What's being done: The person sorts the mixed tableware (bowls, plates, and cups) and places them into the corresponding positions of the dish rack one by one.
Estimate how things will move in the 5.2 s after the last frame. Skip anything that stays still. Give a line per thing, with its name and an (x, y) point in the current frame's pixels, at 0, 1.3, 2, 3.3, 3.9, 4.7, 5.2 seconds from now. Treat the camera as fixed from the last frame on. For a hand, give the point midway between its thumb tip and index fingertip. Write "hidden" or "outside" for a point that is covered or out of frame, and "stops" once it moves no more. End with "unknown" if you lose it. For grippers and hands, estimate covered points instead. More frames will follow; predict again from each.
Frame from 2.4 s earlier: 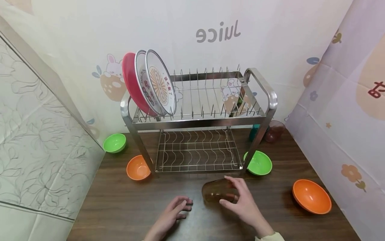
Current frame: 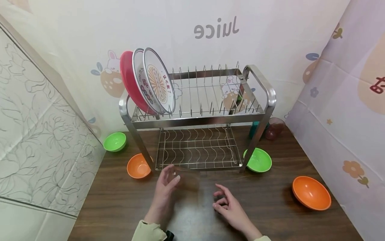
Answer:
brown translucent cup: (183, 181) (170, 149) (169, 150) (168, 154) stops
left hand: (183, 173) (180, 146) (179, 148) (175, 152) (177, 151) (177, 150) (178, 153)

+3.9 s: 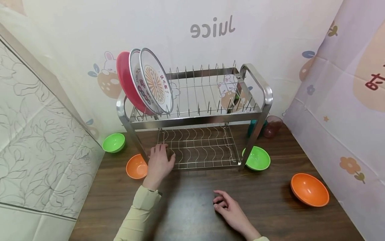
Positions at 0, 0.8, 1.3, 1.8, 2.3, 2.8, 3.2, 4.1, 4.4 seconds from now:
left hand: (175, 151) (176, 150) (177, 153) (173, 164) (173, 174) (180, 180) (182, 182) (188, 188) (186, 188)
right hand: (220, 200) (219, 200) (219, 199) (226, 193) (243, 182) (261, 167) (269, 155) (272, 135) (272, 133)

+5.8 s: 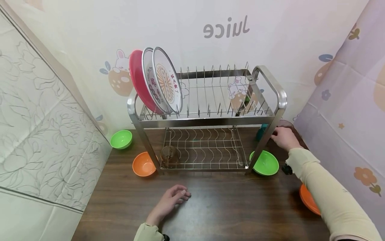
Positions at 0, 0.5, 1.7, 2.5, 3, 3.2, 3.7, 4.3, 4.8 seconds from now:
teal translucent cup: (263, 133) (265, 135) (283, 145) (283, 173) (258, 181) (249, 182) (219, 188) (208, 190) (202, 191)
left hand: (192, 192) (192, 192) (192, 193) (194, 195) (194, 195) (194, 195) (198, 190) (202, 190) (200, 184)
right hand: (278, 136) (279, 137) (298, 148) (299, 179) (274, 186) (264, 187) (236, 198) (226, 202) (218, 209)

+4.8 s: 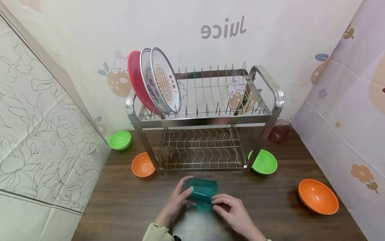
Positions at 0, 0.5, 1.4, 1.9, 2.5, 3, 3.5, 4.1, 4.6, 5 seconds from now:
teal translucent cup: (201, 190) (198, 190) (194, 174) (196, 162) (194, 150) (193, 151) (193, 156) (192, 155) (196, 155) (197, 156)
left hand: (199, 184) (198, 182) (199, 168) (203, 158) (203, 147) (203, 151) (203, 156) (202, 155) (206, 155) (208, 155)
right hand: (218, 208) (218, 207) (222, 204) (222, 204) (223, 205) (224, 205) stops

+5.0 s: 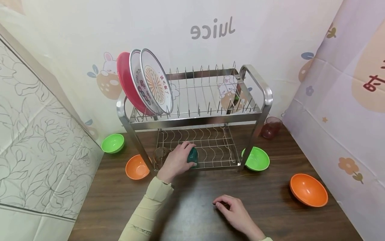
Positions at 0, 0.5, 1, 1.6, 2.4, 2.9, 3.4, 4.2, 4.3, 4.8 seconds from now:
left hand: (202, 155) (201, 155) (200, 155) (199, 152) (187, 167) (185, 180) (183, 185) (183, 186) (184, 186) (186, 189)
right hand: (221, 205) (221, 205) (220, 205) (222, 203) (231, 196) (240, 189) (256, 178) (273, 150) (274, 147) (278, 136)

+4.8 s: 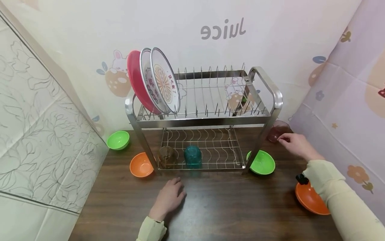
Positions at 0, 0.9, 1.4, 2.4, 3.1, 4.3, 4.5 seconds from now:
pink translucent cup: (277, 131) (278, 132) (280, 134) (283, 139) (278, 156) (240, 184) (227, 184)
left hand: (190, 190) (190, 190) (190, 190) (191, 190) (191, 191) (196, 191) (200, 190)
right hand: (285, 140) (291, 134) (289, 134) (297, 139) (297, 157) (257, 187) (243, 191)

